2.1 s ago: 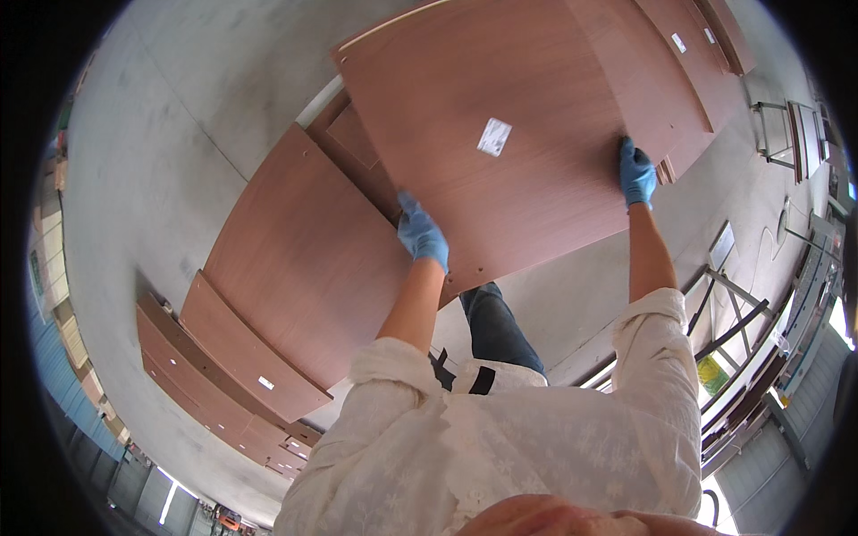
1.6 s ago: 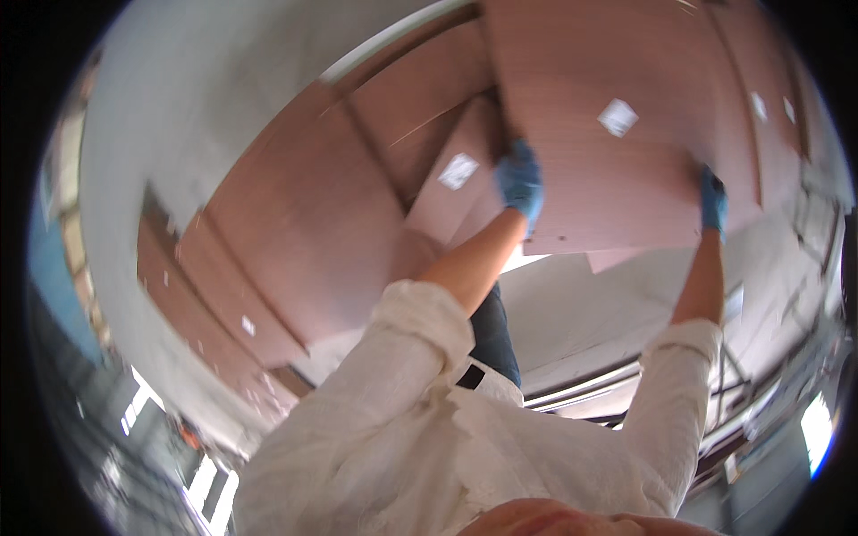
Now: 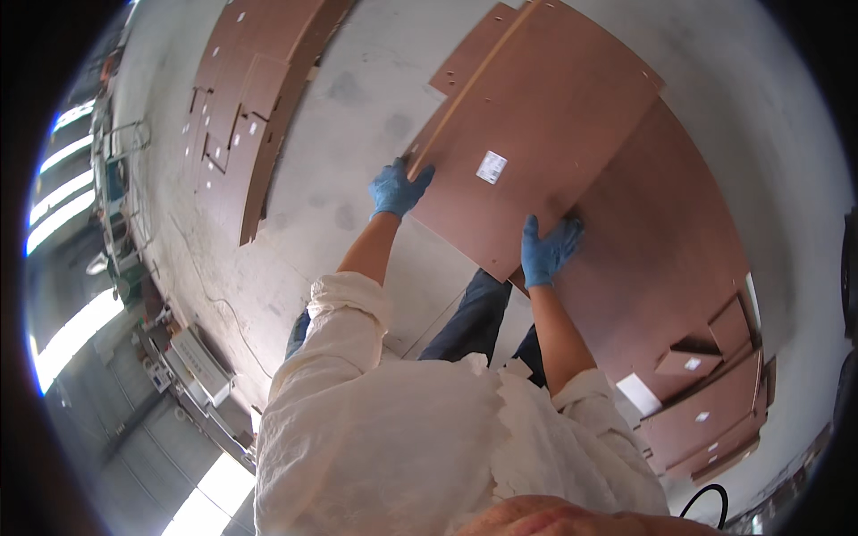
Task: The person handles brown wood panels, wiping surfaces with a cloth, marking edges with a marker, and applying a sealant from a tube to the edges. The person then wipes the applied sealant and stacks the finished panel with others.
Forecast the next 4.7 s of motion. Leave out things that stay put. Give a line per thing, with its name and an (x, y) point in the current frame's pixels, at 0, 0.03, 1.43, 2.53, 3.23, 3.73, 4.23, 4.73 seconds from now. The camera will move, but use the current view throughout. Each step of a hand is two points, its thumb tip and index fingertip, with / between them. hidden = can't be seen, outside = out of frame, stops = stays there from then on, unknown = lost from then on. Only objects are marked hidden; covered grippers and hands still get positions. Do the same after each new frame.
grooved brown wood panel with white label: (530, 134) (536, 136) (704, 346) (728, 420) (729, 398) stops
large brown wood panel with green sticker: (643, 241) (643, 241) (643, 241) (643, 241) (623, 223) (595, 223) (579, 200) (586, 198)
left hand: (430, 172)/(403, 164) (432, 175)/(405, 166) (605, 326)/(584, 333) (640, 344)/(636, 346) (489, 240)/(499, 246) (446, 234)/(473, 239) (448, 242)/(454, 248) (447, 237)/(462, 231)
right hand: (532, 218)/(565, 218) (534, 216)/(566, 218) (673, 384)/(658, 383) (696, 388)/(706, 387) (686, 297)/(701, 316) (662, 311)/(679, 319) (695, 206)/(705, 219) (720, 213)/(717, 226)

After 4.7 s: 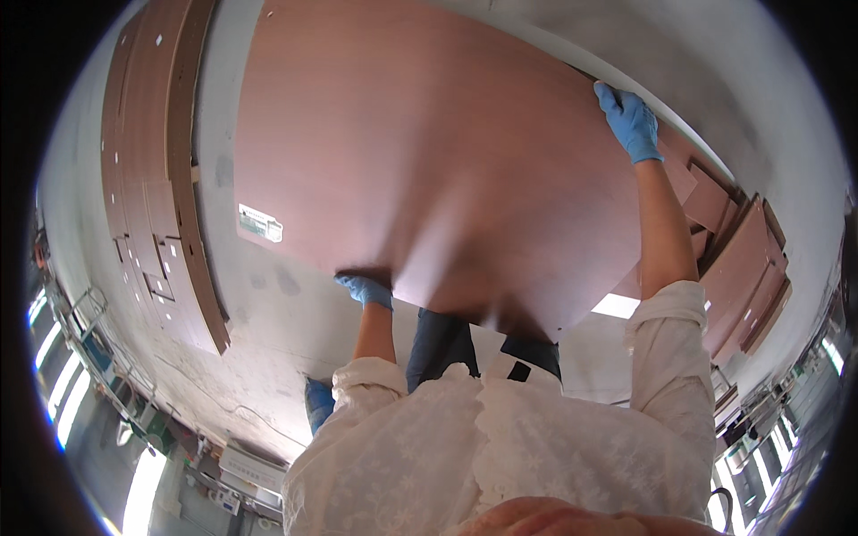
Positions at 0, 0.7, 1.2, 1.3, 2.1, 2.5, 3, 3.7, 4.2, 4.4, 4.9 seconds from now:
large brown wood panel with green sticker: (429, 161) (576, 300) (559, 462) (551, 480) (431, 511) (426, 501) (435, 470) (434, 475) (416, 472) (400, 477) (381, 486)
beige wiping cloth: hidden hidden hidden hidden (416, 524) (416, 524) (416, 524) outside (375, 514) (272, 488) (344, 521)
left hand: (335, 271)/(352, 254) (341, 279)/(382, 260) (415, 302)/(429, 307) (429, 316)/(435, 319) (474, 473)/(459, 454) (469, 482)/(455, 466) (476, 477)/(467, 458) (470, 496)/(463, 477) (455, 500)/(453, 479) (442, 504)/(439, 485) (411, 504)/(409, 488)
right hand: (595, 83)/(606, 100) (802, 346)/(787, 339) (631, 531)/(619, 521) outside/(594, 533) outside/(394, 530) (387, 524)/(378, 516) (400, 522)/(391, 517) outside (372, 510)/(373, 512) (272, 488)/(269, 484) (346, 515)/(349, 521)

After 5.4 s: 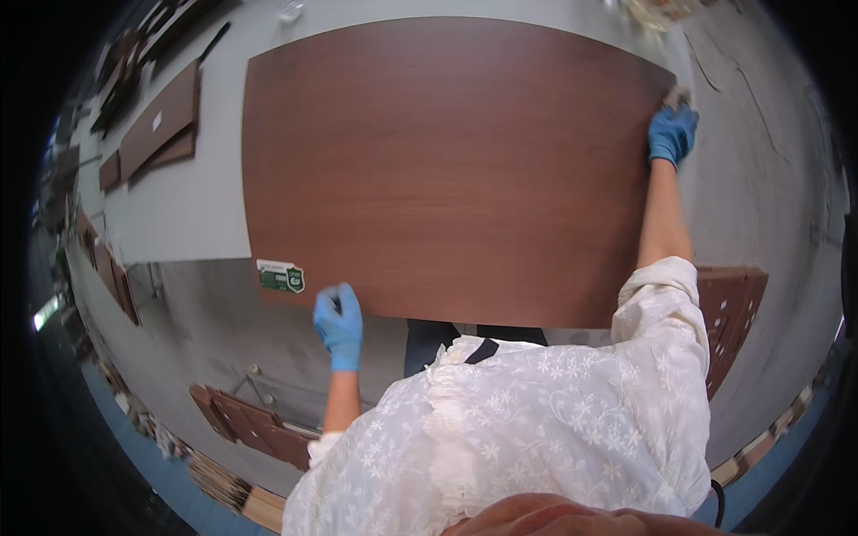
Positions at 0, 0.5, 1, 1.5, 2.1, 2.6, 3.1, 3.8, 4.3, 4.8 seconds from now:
large brown wood panel with green sticker: (449, 172) (423, 151) (423, 151) (423, 151) (440, 182) (425, 183) (425, 179) (427, 194) (436, 207) (460, 196)
beige wiping cloth: (677, 103) (472, 25) (244, 166) (245, 200) (655, 216) (226, 282) (260, 138) (418, 198) (612, 305) (412, 282)
left hand: (350, 288)/(339, 293) (338, 214)/(299, 200) (356, 223)/(313, 197) (305, 257)/(308, 249) (279, 290)/(298, 280) (295, 291)/(310, 277) (291, 286)/(312, 281) (280, 288)/(302, 284) (263, 285)/(279, 280) (255, 282)/(271, 273)
right hand: (669, 103)/(684, 96) (470, 43)/(482, 16) (258, 171)/(236, 162) (260, 206)/(241, 198) (646, 212)/(670, 215) (238, 284)/(226, 280) (276, 154)/(260, 130) (419, 233)/(418, 210) (596, 320)/(620, 309) (433, 301)/(429, 278)

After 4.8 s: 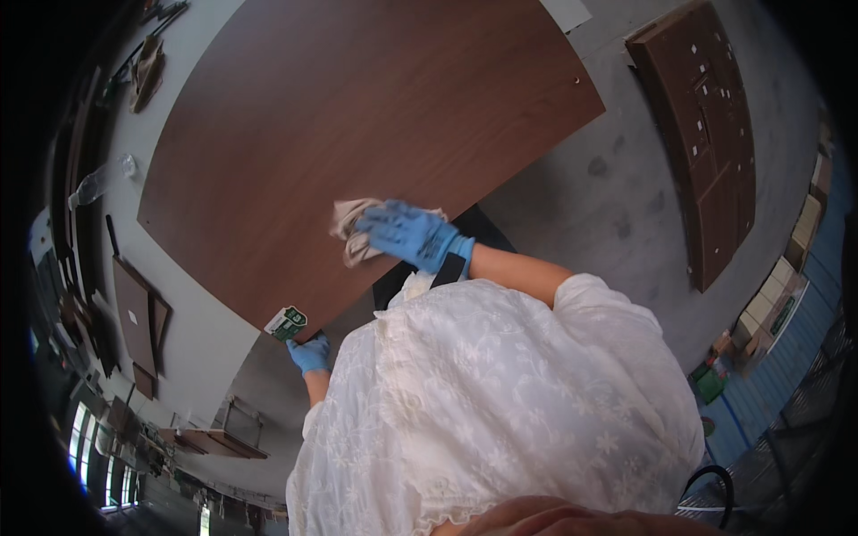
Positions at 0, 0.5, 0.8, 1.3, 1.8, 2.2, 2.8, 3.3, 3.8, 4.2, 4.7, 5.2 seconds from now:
large brown wood panel with green sticker: (362, 134) (359, 139) (347, 128) (346, 135) (360, 120) (331, 144) (301, 152) (311, 172) (297, 147) stops
beige wiping cloth: (359, 228) (464, 141) (260, 275) (570, 28) (251, 175) outside (242, 296) (163, 206) (191, 244) outside (168, 131) (159, 147)
left hand: (285, 337)/(291, 321) (288, 334)/(294, 318) (291, 336)/(298, 317) (292, 339)/(300, 321) (296, 342)/(302, 324) (304, 340)/(309, 322) (309, 329)/(323, 316) (310, 329)/(329, 329) (195, 307)/(187, 306) (201, 284)/(185, 291) (122, 244)/(107, 244) (106, 242)/(103, 240)
right hand: (390, 227)/(369, 212) (451, 197)/(440, 171) (298, 276)/(273, 279) (565, 45)/(577, 22) (286, 176)/(251, 169) outside (267, 306)/(252, 310) (163, 208)/(151, 204) (209, 243)/(190, 246) outside (187, 151)/(170, 137) (165, 165)/(159, 133)

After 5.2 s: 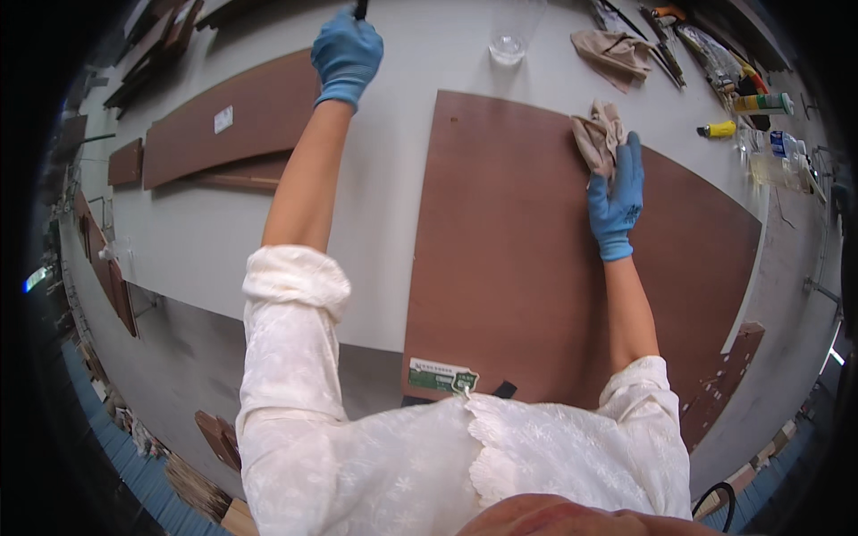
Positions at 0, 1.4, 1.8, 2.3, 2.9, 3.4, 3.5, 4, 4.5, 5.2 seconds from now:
beige wiping cloth: (599, 138) (605, 160) stops
black marker pen: (361, 11) (445, 296) (444, 278) (470, 241) (460, 270) (460, 268) (458, 270) (453, 278) (453, 281) (454, 273)
left hand: (360, 25)/(356, 16) (396, 302)/(418, 309) (403, 288)/(415, 309) (348, 293)/(374, 297) (342, 303)/(369, 292) stops
right hand: (594, 165)/(622, 141) (428, 306)/(427, 290) (436, 280)/(429, 272) (463, 237)/(456, 221) (439, 271)/(441, 262) (443, 265)/(439, 257) (441, 267)/(438, 259) (447, 272)/(431, 270) stops

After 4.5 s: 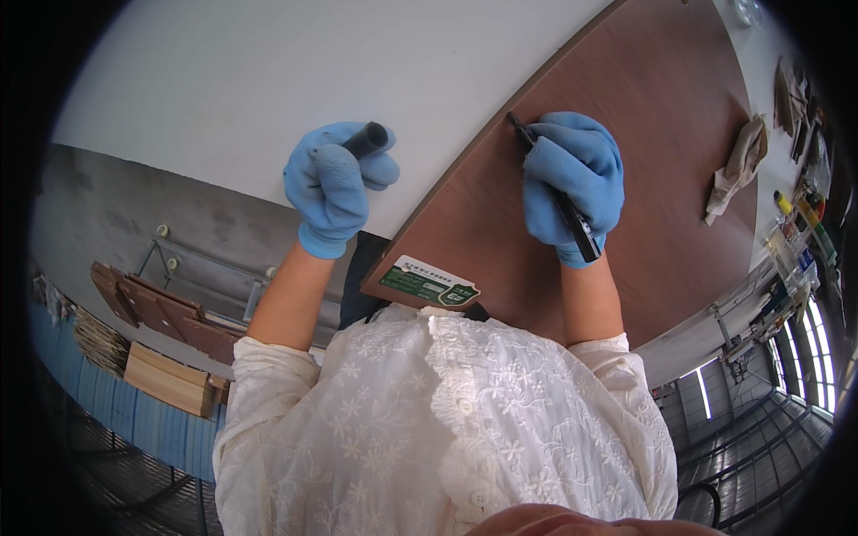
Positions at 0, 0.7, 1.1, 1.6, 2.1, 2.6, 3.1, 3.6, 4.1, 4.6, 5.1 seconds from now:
beige wiping cloth: (739, 166) (739, 166) (739, 166) (739, 166) (739, 166) (739, 166) (739, 166) (670, 120) outside outside (487, 34)
black marker pen: (556, 188) (574, 183) (564, 185) (601, 170) (583, 197) (633, 200) (713, 34) hidden hidden hidden hidden
black marker cap: (367, 139) (368, 140) (369, 138) (379, 119) (483, 186) hidden hidden hidden hidden hidden hidden
left hand: (331, 155)/(369, 134) (332, 158)/(368, 135) (336, 154)/(369, 135) (350, 124)/(381, 124) (469, 182)/(482, 163) (598, 216)/(614, 191) (667, 16)/(661, 1) outside (340, 86)/(322, 55) stops
right hand: (533, 161)/(526, 156) (544, 160)/(545, 153) (540, 158)/(540, 149) (562, 158)/(574, 126) (545, 201)/(538, 163) (634, 185)/(606, 173) (728, 186)/(735, 177) (640, 155)/(664, 129) (561, 45)/(580, 4) (576, 41)/outside (490, 101)/(490, 54)

